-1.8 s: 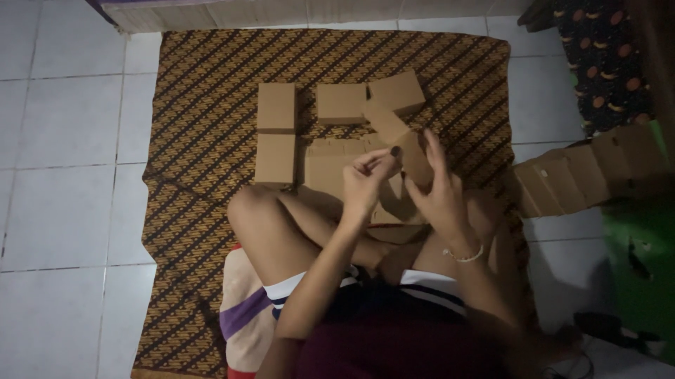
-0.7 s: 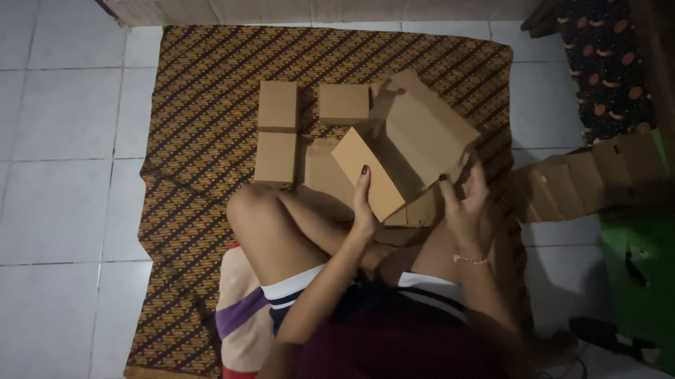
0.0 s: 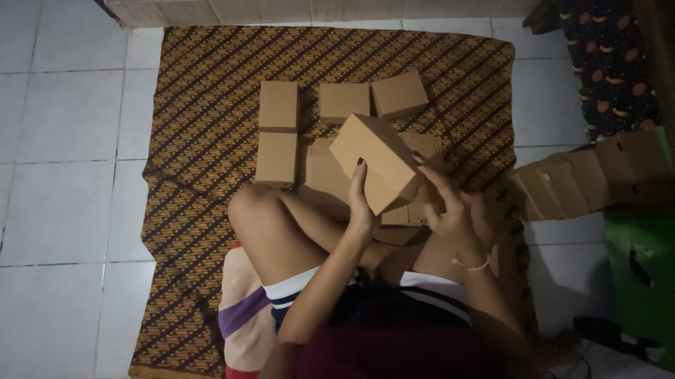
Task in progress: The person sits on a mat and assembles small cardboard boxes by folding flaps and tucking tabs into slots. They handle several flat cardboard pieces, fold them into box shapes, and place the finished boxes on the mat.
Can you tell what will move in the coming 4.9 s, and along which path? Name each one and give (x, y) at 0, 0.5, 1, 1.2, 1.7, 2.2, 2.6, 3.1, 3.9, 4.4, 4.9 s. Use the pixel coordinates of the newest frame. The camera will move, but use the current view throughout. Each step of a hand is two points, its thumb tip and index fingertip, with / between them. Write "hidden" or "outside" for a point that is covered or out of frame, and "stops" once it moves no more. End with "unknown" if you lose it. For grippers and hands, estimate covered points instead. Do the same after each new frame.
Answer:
small brown cardboard box: (377, 161) (365, 172) (371, 182) (379, 181) (365, 199) (329, 188) (318, 137) (281, 153) stops
die-cut cardboard box blank: (346, 186) (346, 186) (346, 186) (346, 186) (346, 186) (346, 186) (346, 186) (346, 186) (346, 186) (346, 186) (376, 177)
left hand: (360, 159)/(361, 158) (334, 177)/(347, 170) (338, 189)/(362, 184) (322, 186)/(341, 171) (323, 181)/(324, 189) (345, 206)/(303, 188) (279, 205)/(243, 191) (279, 204)/(251, 190) (277, 206)/(249, 192) (273, 205)/(244, 190) (272, 203)/(245, 188)
right hand: (429, 196)/(420, 166) (372, 222)/(393, 183) (385, 222)/(407, 165) (400, 210)/(409, 179) (380, 225)/(396, 187) (359, 181)/(379, 185) (332, 142)/(361, 137) (298, 148)/(316, 138) (347, 167)/(360, 158) (405, 183)/(442, 177) (430, 183)/(444, 173)

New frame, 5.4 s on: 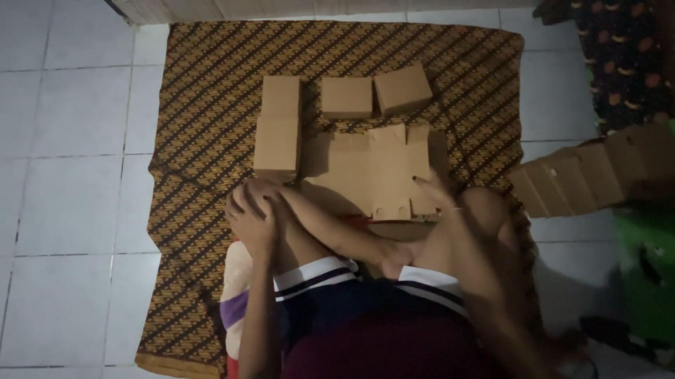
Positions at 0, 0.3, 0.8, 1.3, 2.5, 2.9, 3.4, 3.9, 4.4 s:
die-cut cardboard box blank: (374, 174) (392, 159) (408, 149) (396, 159) (401, 167) (397, 165) (404, 158) (413, 157) (406, 163)
left hand: (270, 198)/(243, 183) (269, 199)/(243, 185) (368, 182)/(355, 157) (385, 181)/(379, 149) (372, 163)/(355, 163) (368, 148)/(368, 149) (384, 165)/(386, 154) (398, 168)/(395, 157) (408, 172)/(405, 160)
right hand: (410, 177)/(428, 167) (440, 165)/(451, 145) (439, 178)/(450, 160) (379, 226)/(384, 195) (441, 139)/(442, 141) (430, 147)/(431, 151) (444, 155)/(442, 160) (450, 154)/(448, 158) (431, 162)/(438, 164)

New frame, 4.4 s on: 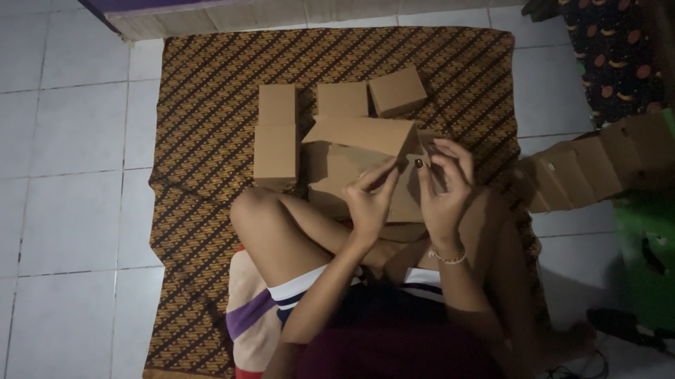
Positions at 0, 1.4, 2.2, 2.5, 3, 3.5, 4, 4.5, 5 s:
die-cut cardboard box blank: (388, 153) (393, 156) (381, 153) (380, 155) (390, 147) (391, 139) (376, 182) (407, 183) (411, 182)
left hand: (399, 169)/(395, 157) (402, 173)/(403, 158) (397, 169)/(396, 155) (401, 172)/(398, 159) (380, 164)/(371, 151) (364, 163)/(374, 150) (339, 147)/(346, 151) (408, 191)/(411, 187) (423, 204)/(427, 194)
right hand: (420, 158)/(427, 159) (425, 161)/(429, 165) (420, 161)/(422, 162) (411, 163)/(412, 164) (386, 179)/(388, 171) (395, 191)/(442, 141) (395, 229)/(413, 202) (416, 170)/(420, 164) (431, 176)/(436, 179)

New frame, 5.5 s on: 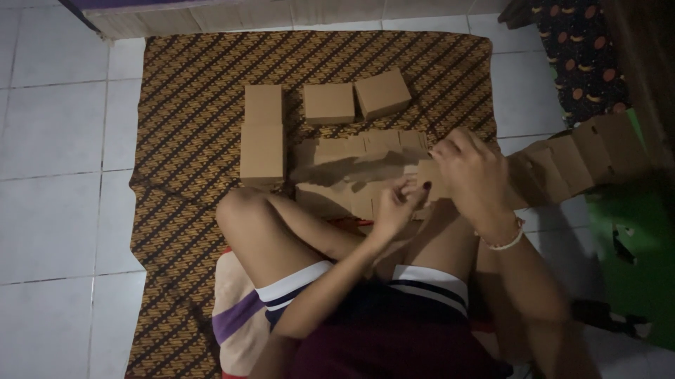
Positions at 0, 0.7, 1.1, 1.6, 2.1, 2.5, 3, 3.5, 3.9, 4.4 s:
die-cut cardboard box blank: (392, 177) (381, 168) (379, 166) (375, 161) (375, 159) (375, 159) (376, 159) (370, 154) (373, 162) (372, 178)
left hand: (428, 190)/(424, 181) (417, 174)/(416, 170) (413, 173)/(413, 174) (416, 173)/(414, 169) (417, 175)/(413, 175) (421, 176)/(412, 171) (417, 181)/(404, 174) (409, 178)/(400, 168) (416, 191)/(412, 194) (421, 197)/(417, 184)
right hand: (431, 152)/(445, 154) (429, 168)/(439, 168) (429, 165)/(438, 166) (428, 163)/(438, 163) (426, 172)/(435, 174) (426, 173)/(430, 172) (425, 175)/(428, 174) (420, 183)/(418, 174) (402, 186)/(406, 166) (407, 176)/(406, 165)

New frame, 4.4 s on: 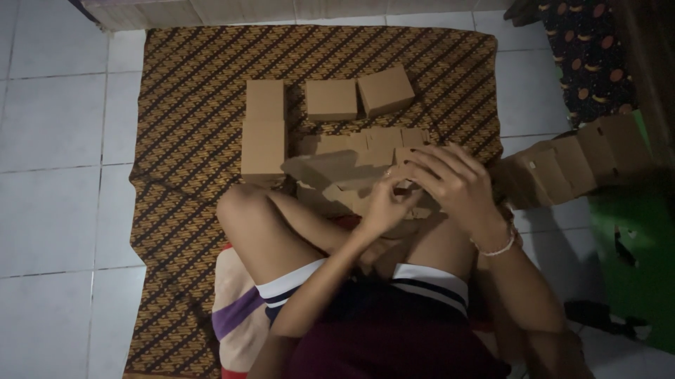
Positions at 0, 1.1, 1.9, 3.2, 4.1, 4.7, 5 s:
die-cut cardboard box blank: (374, 175) (380, 168) (396, 158) (387, 165) (381, 166) stops
left hand: (424, 194)/(420, 181) (377, 165)/(378, 159) (405, 172)/(400, 169) (396, 174)/(397, 168) (375, 192)/(387, 177) (403, 177)/(395, 174) (398, 161)/(393, 166)
right hand: (410, 172)/(410, 162) (431, 152)/(430, 150) (417, 142)/(415, 143) (411, 150)/(413, 149) (412, 159)/(415, 155) (412, 158)/(415, 157) (414, 150)/(416, 155)

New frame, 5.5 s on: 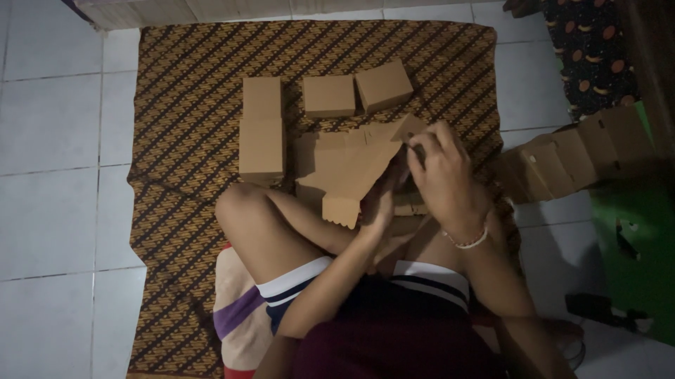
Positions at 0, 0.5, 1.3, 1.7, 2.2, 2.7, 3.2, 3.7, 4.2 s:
left hand: (388, 173)/(387, 163) (392, 171)/(395, 166) (379, 173)/(381, 164) (382, 167)/(388, 161) (391, 170)/(388, 166) (390, 165)/(386, 158) (400, 163)/(383, 163) (396, 159)/(391, 164) (393, 166)/(380, 161)

